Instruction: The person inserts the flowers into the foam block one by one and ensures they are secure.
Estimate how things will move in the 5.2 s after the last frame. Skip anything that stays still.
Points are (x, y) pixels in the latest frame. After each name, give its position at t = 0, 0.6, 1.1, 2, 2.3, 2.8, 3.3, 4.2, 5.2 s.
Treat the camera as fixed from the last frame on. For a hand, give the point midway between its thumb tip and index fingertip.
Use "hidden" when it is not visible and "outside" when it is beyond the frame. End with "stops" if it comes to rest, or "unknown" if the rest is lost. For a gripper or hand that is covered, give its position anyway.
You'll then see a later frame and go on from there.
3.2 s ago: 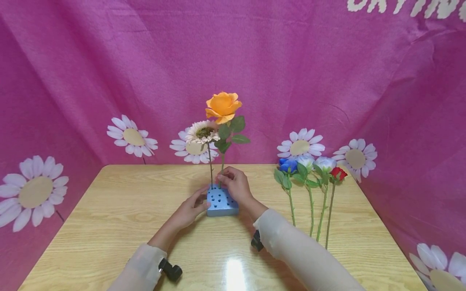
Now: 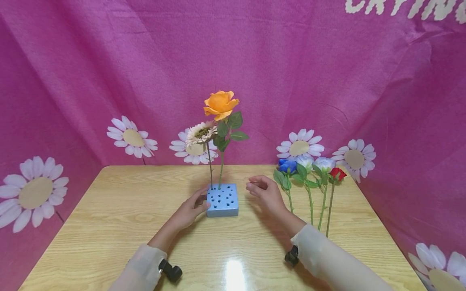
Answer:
right hand: (251, 181) (262, 185) (277, 188) (290, 196) (291, 199) (291, 201) (290, 203) (289, 201) (283, 200)

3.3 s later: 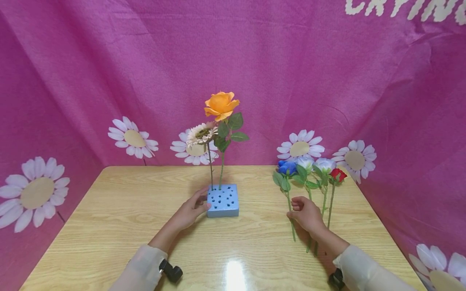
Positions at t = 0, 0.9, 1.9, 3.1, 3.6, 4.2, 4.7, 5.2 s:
blue rose: (286, 184) (284, 182) (282, 181) (273, 177) (264, 169) (255, 159) (249, 151) (246, 143)
right hand: (290, 204) (290, 202) (283, 200) (275, 200) (265, 196) (254, 189) (249, 183) (245, 176)

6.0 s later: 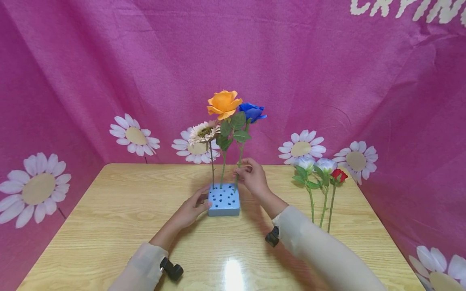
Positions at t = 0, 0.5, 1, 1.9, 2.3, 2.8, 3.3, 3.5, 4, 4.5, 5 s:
right hand: (240, 166) (238, 165) (237, 169) (237, 172) (237, 172) (238, 171) (243, 170) (246, 172) (253, 177) (260, 183) (268, 185)

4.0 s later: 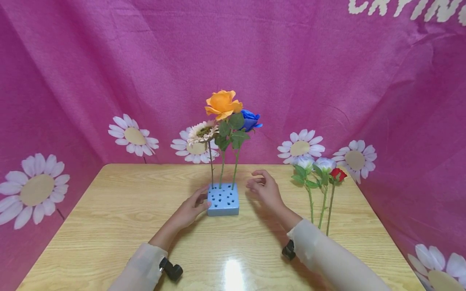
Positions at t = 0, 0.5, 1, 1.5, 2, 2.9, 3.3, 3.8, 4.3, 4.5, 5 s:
right hand: (252, 177) (260, 183) (267, 185) (278, 187) (291, 188) (309, 193) (311, 194) (312, 200) (310, 203) (310, 203) (311, 199)

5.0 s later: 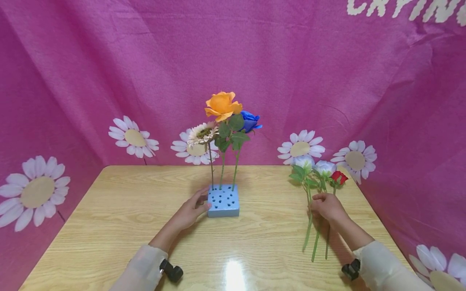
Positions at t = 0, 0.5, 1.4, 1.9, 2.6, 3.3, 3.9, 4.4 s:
pale lavender rose: (307, 189) (304, 188) (300, 188) (297, 187) (295, 182) (287, 170) (278, 157) (275, 147)
right hand: (311, 200) (302, 200) (294, 202) (289, 204) (283, 208) (275, 204) (265, 198) (258, 194)

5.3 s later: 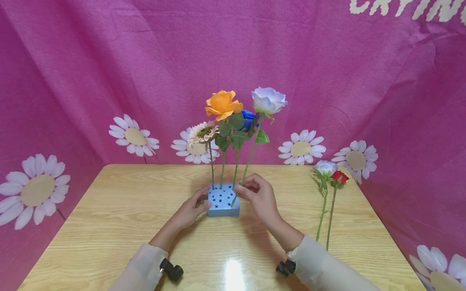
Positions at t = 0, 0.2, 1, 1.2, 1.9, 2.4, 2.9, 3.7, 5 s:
pale lavender rose: (258, 132) (248, 130) (228, 130) (226, 132) (223, 141) stops
right hand: (241, 185) (235, 183) (220, 179) (218, 180) (218, 186) (217, 186) (219, 185) (235, 188) (282, 193)

